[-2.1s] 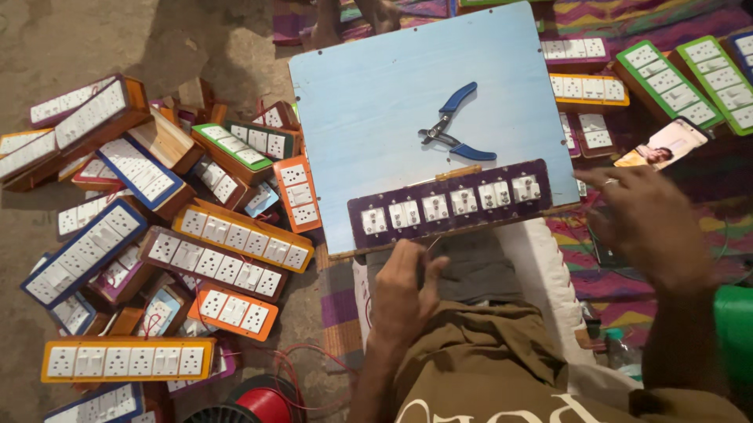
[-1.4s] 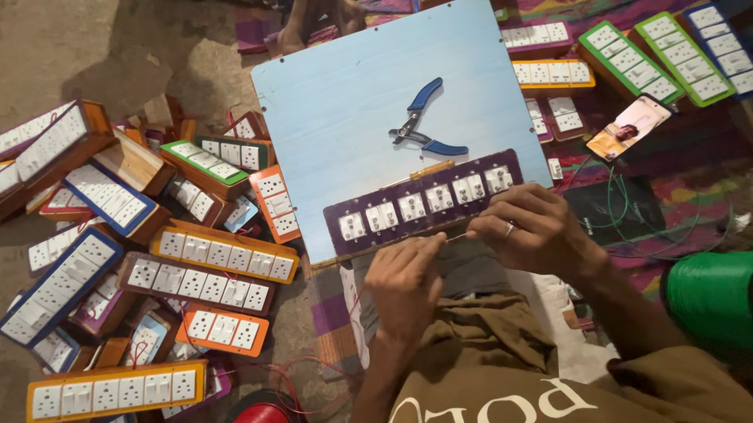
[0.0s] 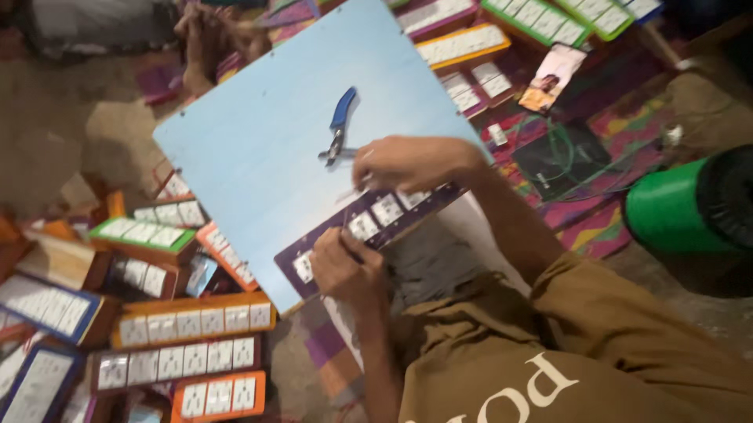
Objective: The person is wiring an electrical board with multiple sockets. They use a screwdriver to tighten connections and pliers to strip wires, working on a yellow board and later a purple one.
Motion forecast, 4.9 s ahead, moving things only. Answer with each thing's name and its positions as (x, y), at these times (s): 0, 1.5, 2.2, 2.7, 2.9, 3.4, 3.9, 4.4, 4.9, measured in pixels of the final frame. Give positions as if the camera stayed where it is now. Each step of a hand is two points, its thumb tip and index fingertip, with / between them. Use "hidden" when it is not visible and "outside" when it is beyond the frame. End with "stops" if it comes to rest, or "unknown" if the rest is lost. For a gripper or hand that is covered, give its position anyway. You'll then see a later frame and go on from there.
yellow-handled screwdriver: (366, 188) hidden (496, 144) (495, 152) (481, 157) (455, 180) (449, 177) (450, 172) (492, 130)
red wire: (344, 224) hidden (365, 219) (389, 201) (386, 206) (400, 194) (404, 192) (408, 190) hidden
left hand: (341, 230)/(340, 230) (428, 189)/(401, 182) (358, 220)/(352, 211) (386, 214)/(381, 203) (383, 214)/(377, 203) (394, 200)/(387, 193) (398, 199)/(390, 192) (405, 196)/(399, 192) (412, 204)/(401, 175)
right hand: (375, 186)/(361, 188) (435, 187)/(432, 175) (453, 141)/(458, 138) (455, 148)/(465, 147) (445, 153)/(456, 153) (427, 184)/(423, 168) (424, 184)/(421, 171) (423, 181)/(423, 173) (475, 144)/(481, 111)

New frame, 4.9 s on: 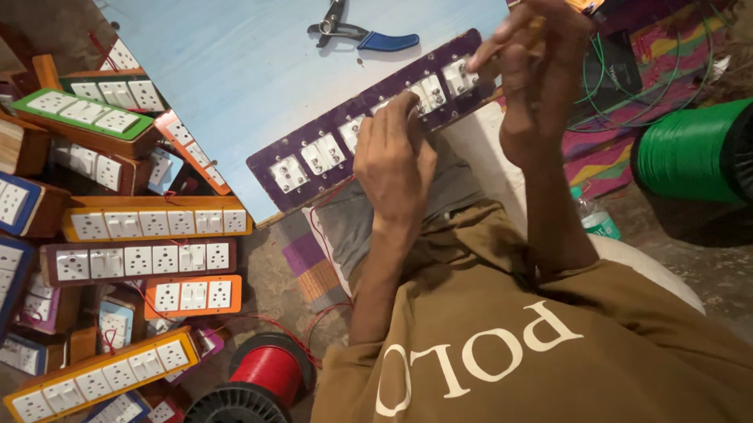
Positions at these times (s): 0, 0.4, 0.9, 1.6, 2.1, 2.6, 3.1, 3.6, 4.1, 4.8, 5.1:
yellow-handled screwdriver: (529, 35) (475, 79) (466, 86) (475, 96) (347, 86) stops
blue-handled wire stripper pliers: (349, 26) (349, 26) (349, 26) (349, 26) (339, 19) (342, 122) (345, 205) (347, 205) (384, 204) (423, 160) (419, 143)
red wire: hidden hidden hidden hidden hidden (350, 143) (355, 137) (356, 137) (364, 127) (368, 132) (369, 135)
left hand: (415, 131)/(406, 92) (428, 127)/(431, 82) (447, 99)/(434, 87) (457, 99)/(428, 86) (439, 103)/(421, 90) (293, 190)/(276, 184) (306, 180)/(289, 179) (307, 183)/(294, 182) (342, 205)/(326, 198) (339, 159)/(317, 152) (374, 138)/(347, 144)
right hand: (505, 53)/(522, 5) (474, 77)/(496, 52) (486, 77)/(490, 60) (478, 87)/(499, 51) (363, 47)/(359, 4) outside/(504, 2) (342, 220)/(342, 211) (341, 222)/(343, 209) (384, 219)/(377, 181) (410, 185)/(410, 141) (415, 156)/(421, 95)

